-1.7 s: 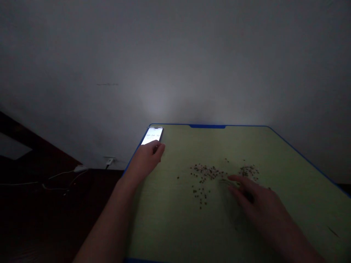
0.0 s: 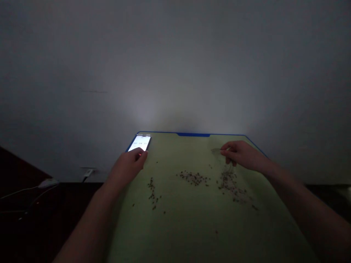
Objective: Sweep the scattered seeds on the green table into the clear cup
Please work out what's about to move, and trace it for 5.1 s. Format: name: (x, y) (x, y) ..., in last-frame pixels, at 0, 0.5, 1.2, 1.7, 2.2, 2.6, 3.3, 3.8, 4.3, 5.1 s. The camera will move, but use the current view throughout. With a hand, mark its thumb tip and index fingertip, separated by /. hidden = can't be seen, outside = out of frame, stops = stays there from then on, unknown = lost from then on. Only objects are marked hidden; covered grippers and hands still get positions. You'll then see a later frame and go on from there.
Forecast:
clear plastic protractor-shaped scraper: (221, 156) (234, 187) (222, 180) (232, 204) (220, 219) (221, 186) (252, 240) (212, 204) (224, 196) (264, 225)
scattered seeds: (211, 182) (210, 182) (204, 181) (205, 182) (204, 180) (205, 182) (210, 186) (201, 180) (205, 181) (208, 184)
left hand: (149, 153)/(146, 161) (152, 154)/(147, 163) (152, 154)/(147, 163) (153, 155)/(147, 164) (154, 155)/(148, 165) (153, 156)/(148, 164) (149, 152)/(146, 160) (136, 146)/(136, 152) (144, 147)/(142, 156) (146, 150)/(144, 157)
right hand: (221, 154)/(222, 158) (233, 176)/(231, 180) (225, 174)/(225, 179) (244, 203)/(238, 206) (223, 215)/(227, 223) (225, 185)/(225, 190) (263, 241)/(257, 246) (219, 201)/(219, 209) (236, 199)/(231, 201) (274, 226)/(263, 223)

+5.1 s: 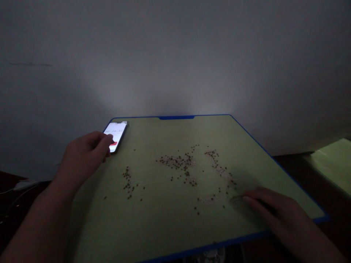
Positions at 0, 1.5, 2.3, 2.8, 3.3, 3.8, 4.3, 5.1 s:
clear plastic protractor-shaped scraper: (238, 199) (221, 205) (232, 205) (203, 176) (222, 192) (211, 186) (210, 197) (213, 195)
left hand: (112, 139)/(111, 148) (115, 141)/(113, 151) (115, 142)/(113, 152) (119, 142)/(115, 153) (119, 143)/(115, 155) (120, 143)/(116, 155) (121, 143)/(116, 155) (124, 145)/(118, 156)
right hand: (246, 199)/(238, 197) (216, 186)/(211, 183) (234, 186)/(229, 184) (208, 173)/(204, 176) (227, 189)/(223, 193) (216, 183)/(211, 188) (215, 190)/(212, 197) (220, 190)/(217, 195)

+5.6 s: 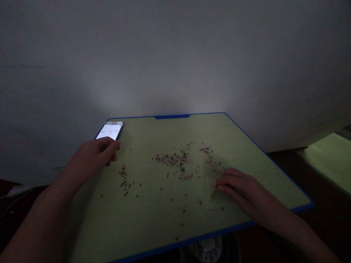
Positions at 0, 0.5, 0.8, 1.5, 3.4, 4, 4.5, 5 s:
clear plastic protractor-shaped scraper: (214, 194) (225, 196) (226, 196) (205, 213) (241, 172) (205, 142) (165, 136) (128, 171)
scattered seeds: (180, 161) (180, 161) (180, 161) (179, 163) (180, 164) (180, 164) (180, 164) (166, 175)
right hand: (220, 189)/(218, 196) (232, 193)/(228, 201) (231, 191)/(228, 198) (207, 204)/(204, 210) (246, 165)/(242, 167) (207, 138)/(207, 142) (169, 137)/(172, 138) (141, 162)/(140, 166)

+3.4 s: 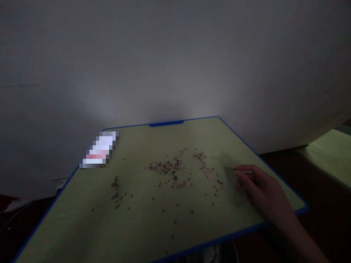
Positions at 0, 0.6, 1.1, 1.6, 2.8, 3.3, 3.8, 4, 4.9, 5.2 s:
clear plastic protractor-shaped scraper: (234, 179) (200, 148) (158, 146) (122, 183) (166, 168) (170, 166) (113, 226) (151, 197) (170, 158) (186, 162)
scattered seeds: (174, 170) (174, 170) (174, 170) (161, 184) (175, 182) (178, 181) (180, 175) (180, 166) (190, 177) (193, 176)
right hand: (238, 172)/(235, 173) (201, 144)/(202, 148) (161, 146)/(165, 146) (135, 173)/(134, 176) (170, 162)/(161, 167) (177, 160)/(168, 165) (121, 220)/(123, 222) (158, 194)/(153, 200) (176, 152)/(168, 155) (193, 157)/(184, 162)

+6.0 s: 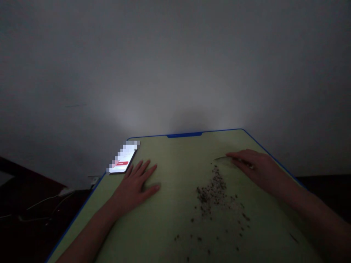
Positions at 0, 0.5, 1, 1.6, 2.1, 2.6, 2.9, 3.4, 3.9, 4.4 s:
clear plastic protractor-shaped scraper: (225, 160) (190, 244) (189, 236) outside (217, 196) (245, 224) (228, 187) (182, 209) (217, 179) (243, 202)
scattered seeds: (216, 198) (214, 196) (217, 196) (216, 200) (214, 195) (214, 190) (214, 189) (219, 185) stops
right hand: (233, 160)/(225, 157) (202, 232)/(190, 224) (198, 231)/(186, 225) (223, 255)/(206, 244) (216, 192)/(211, 191) (249, 220)/(245, 223) (228, 186)/(227, 189) (190, 207)/(186, 203) (217, 173)/(218, 177) (243, 198)/(242, 198)

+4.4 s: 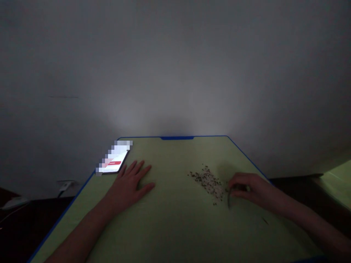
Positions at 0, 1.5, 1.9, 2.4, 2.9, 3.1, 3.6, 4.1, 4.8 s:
clear plastic protractor-shaped scraper: (229, 197) (218, 161) (216, 154) (188, 153) (170, 171) (165, 181) (184, 186) (177, 190) (181, 186)
scattered seeds: (209, 183) (197, 173) (197, 173) (197, 173) (190, 178) (184, 182) (192, 183) (199, 174) (202, 171)
left hand: (152, 185)/(150, 166) (151, 185)/(150, 167) (152, 185)/(150, 167) (152, 186)/(150, 167) (145, 179)/(149, 168) (142, 179)/(149, 169) (144, 179)/(149, 169) stops
right hand: (230, 193)/(229, 194) (217, 157)/(217, 159) (216, 152)/(216, 154) (187, 151)/(187, 152) (172, 166)/(171, 167) (166, 176)/(166, 176) (185, 182)/(183, 182) (179, 185)/(174, 185) (183, 180)/(178, 180)

